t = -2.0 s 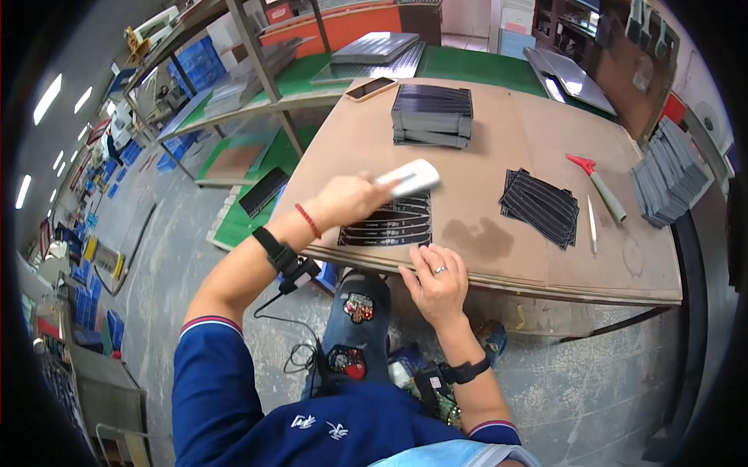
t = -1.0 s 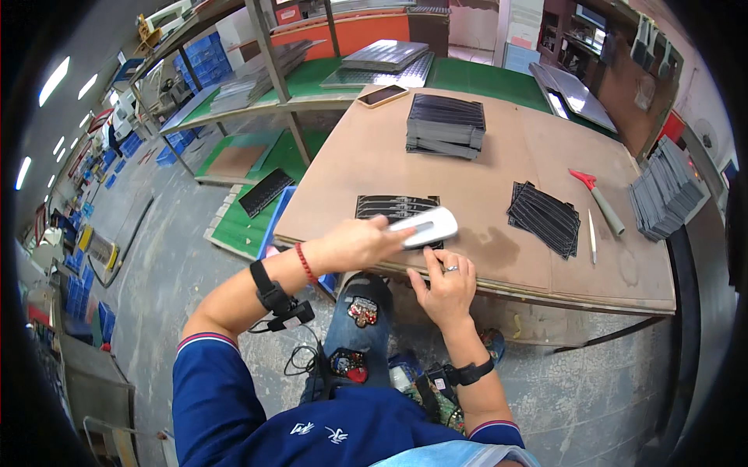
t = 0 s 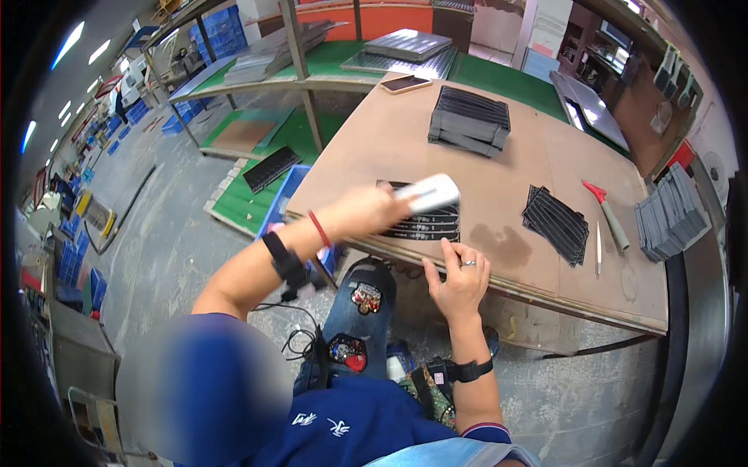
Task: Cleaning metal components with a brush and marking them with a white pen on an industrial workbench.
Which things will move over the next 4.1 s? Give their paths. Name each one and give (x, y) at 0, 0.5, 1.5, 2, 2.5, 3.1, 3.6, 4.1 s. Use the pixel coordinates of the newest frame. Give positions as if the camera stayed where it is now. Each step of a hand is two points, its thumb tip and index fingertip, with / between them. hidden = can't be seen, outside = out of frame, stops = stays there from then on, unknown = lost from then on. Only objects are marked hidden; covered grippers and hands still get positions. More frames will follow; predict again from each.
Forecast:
white hand brush: (409, 200) (362, 197) (367, 185) (414, 222) (352, 160) (396, 251) (354, 181) (406, 192)
left hand: (400, 211)/(411, 197) (365, 227)/(373, 207) (364, 208)/(373, 187) (402, 239)/(414, 227) (357, 175)/(360, 159) (394, 272)/(407, 253) (354, 200)/(356, 189) (401, 214)/(404, 204)

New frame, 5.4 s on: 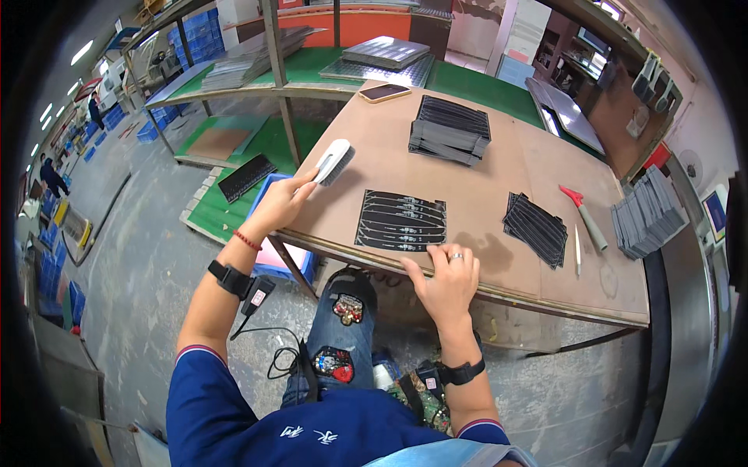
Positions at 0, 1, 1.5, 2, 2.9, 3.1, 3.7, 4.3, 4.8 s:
white hand brush: (320, 173) (337, 189) (350, 178) (406, 217) (350, 175) (372, 175) (383, 204) (383, 200) (379, 160)
left hand: (313, 188)/(317, 173) (321, 205)/(330, 187) (345, 197)/(355, 186) (398, 237)/(399, 230) (353, 201)/(359, 194) (364, 196)/(364, 191) (374, 224)/(384, 210) (366, 219)/(382, 200) (365, 173)/(373, 157)
right hand: (408, 265)/(433, 250) (383, 269)/(401, 250) (382, 264)/(397, 258) (391, 265)/(403, 260) (388, 265)/(401, 260) (386, 265)/(398, 258) (393, 264)/(406, 261) (384, 267)/(397, 261) (389, 270)/(405, 261)

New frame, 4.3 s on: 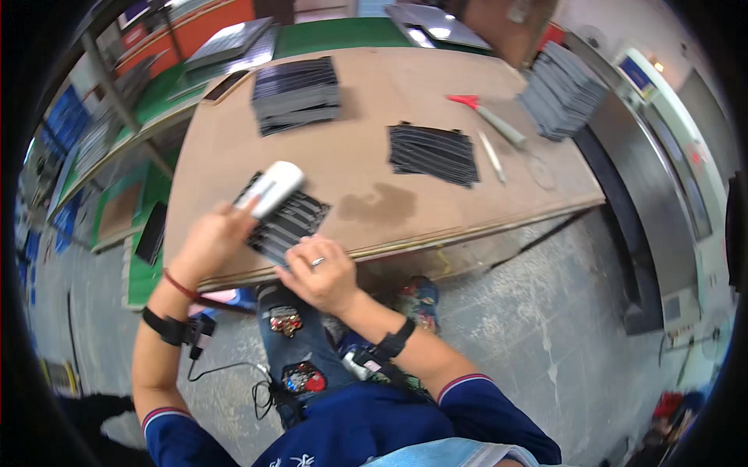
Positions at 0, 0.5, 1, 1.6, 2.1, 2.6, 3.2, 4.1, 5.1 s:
white hand brush: (257, 201) (240, 161) (230, 168) stops
black printed circuit panel: (280, 221) (283, 215) (328, 256) (336, 273) stops
left hand: (249, 229)/(255, 201) (229, 182)/(232, 160) (261, 306)/(275, 305) (294, 317)/(305, 321) (300, 318)/(312, 328) stops
right hand: (286, 271)/(294, 259) (291, 272)/(301, 255) (378, 303)/(379, 290) (393, 308)/(399, 296) (399, 302)/(401, 292) stops

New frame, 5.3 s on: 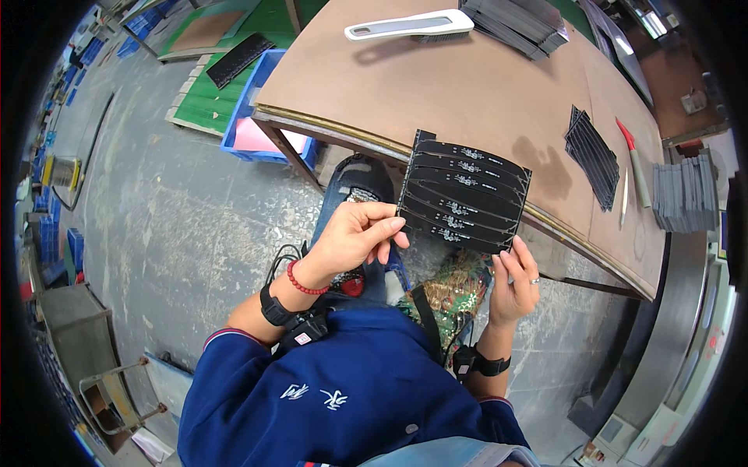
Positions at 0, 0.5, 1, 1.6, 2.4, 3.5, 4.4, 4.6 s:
black printed circuit panel: (463, 194) (468, 196) (468, 192) (450, 184) (465, 186) stops
white pen: (624, 196) (624, 196) (624, 196) (624, 196) (636, 245) (515, 234) (494, 230) (492, 229)
left hand: (403, 222)/(405, 239) (403, 220)/(406, 239) (405, 225)/(408, 241) (381, 215)/(389, 233) (403, 215)/(405, 232) (404, 216)/(407, 234) stops
right hand: (495, 259)/(505, 255) (504, 262)/(514, 258) (505, 258)/(512, 254) (515, 253)/(532, 246) (629, 256)/(625, 239) (480, 223)/(481, 224) (452, 218)/(455, 214) (448, 217)/(451, 215)

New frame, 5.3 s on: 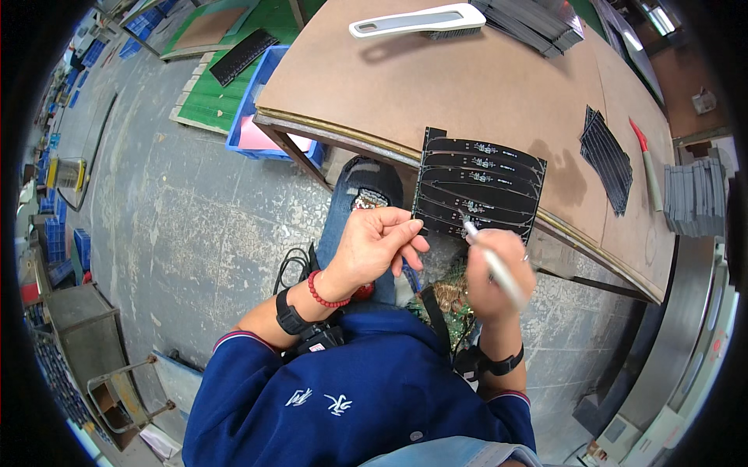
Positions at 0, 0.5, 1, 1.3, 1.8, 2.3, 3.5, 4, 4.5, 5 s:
white pen: (496, 267) (430, 290) (434, 291) (441, 291) (452, 293) (464, 295) (538, 227) (517, 223) (494, 222) (445, 289)
right hand: (468, 250)/(470, 243) (428, 274)/(427, 247) (431, 273)/(429, 245) (438, 276)/(436, 246) (449, 280)/(447, 252) (457, 280)/(456, 255) (503, 217)/(502, 215) (475, 213)/(473, 213) (450, 213)/(451, 210) (440, 271)/(438, 246)

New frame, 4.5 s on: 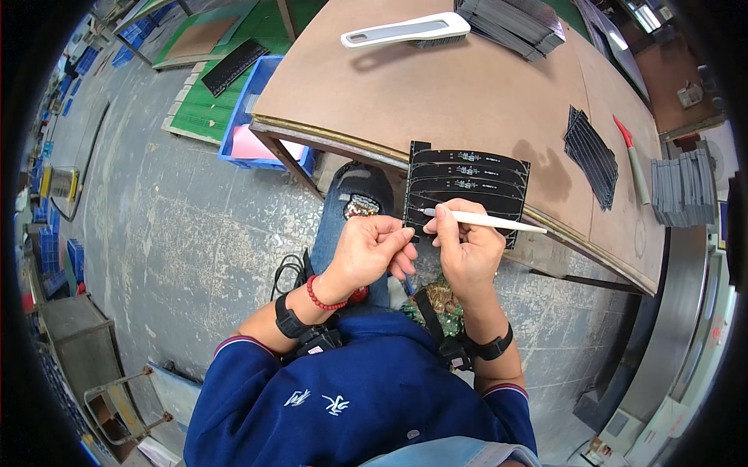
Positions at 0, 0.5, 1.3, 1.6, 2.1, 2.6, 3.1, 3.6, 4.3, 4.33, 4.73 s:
black printed circuit panel: (465, 197) (468, 199) (467, 200) (466, 198) (466, 196) (463, 192) (462, 194) (461, 179) (542, 153) (548, 151) (553, 168)
white pen: (483, 219) (439, 285) (437, 280) (452, 284) (474, 288) (507, 288) (519, 282) (523, 261) (554, 263) (554, 265) (576, 284)
left hand: (412, 233)/(412, 251) (412, 232)/(414, 248) (408, 229)/(413, 243) (406, 228)/(411, 242) (406, 229)/(409, 244) (403, 225)/(407, 239) (402, 225)/(405, 239) (396, 210)/(403, 224) (386, 189)/(393, 163) (384, 191)/(390, 167) (385, 193)/(391, 172)
right hand: (440, 213)/(441, 210) (432, 269)/(430, 245) (433, 265)/(431, 236) (447, 268)/(445, 242) (468, 269)/(467, 248) (494, 263)/(497, 255) (506, 257)/(512, 249) (501, 251)/(522, 230) (571, 224)/(573, 236) (559, 218)/(563, 230) (570, 236)/(568, 234)

